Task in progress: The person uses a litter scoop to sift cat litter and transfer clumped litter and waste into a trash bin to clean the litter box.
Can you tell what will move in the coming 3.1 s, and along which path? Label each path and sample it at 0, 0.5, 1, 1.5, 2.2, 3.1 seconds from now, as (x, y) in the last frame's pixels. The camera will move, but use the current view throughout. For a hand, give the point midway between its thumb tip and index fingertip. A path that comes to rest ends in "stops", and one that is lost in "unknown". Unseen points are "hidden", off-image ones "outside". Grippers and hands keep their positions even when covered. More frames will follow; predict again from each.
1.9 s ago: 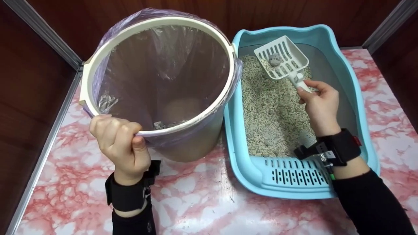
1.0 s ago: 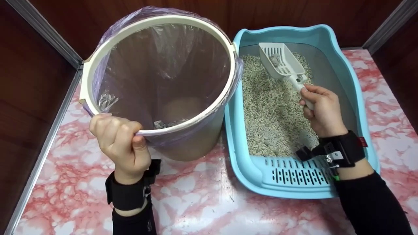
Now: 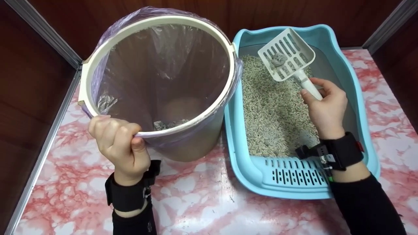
white slotted litter scoop: (289, 59) (291, 56) (282, 60) (288, 59) (294, 55) (294, 48)

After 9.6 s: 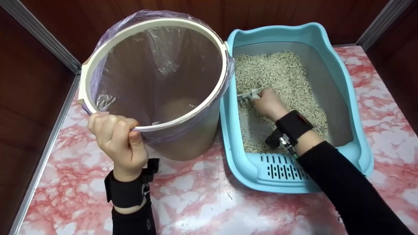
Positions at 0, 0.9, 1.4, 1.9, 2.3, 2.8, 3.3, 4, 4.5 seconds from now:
white slotted litter scoop: (248, 95) (245, 91) (246, 91) (254, 85) (268, 75) (274, 72) (279, 67) (280, 64) (282, 62)
beige trash bin with purple liner: (157, 85) (159, 92) (160, 93) (160, 94) (159, 94) stops
left hand: (139, 128) (146, 140) unknown
right hand: (257, 98) (249, 94) (251, 93) (267, 96) (284, 93) (291, 90) (295, 88) stops

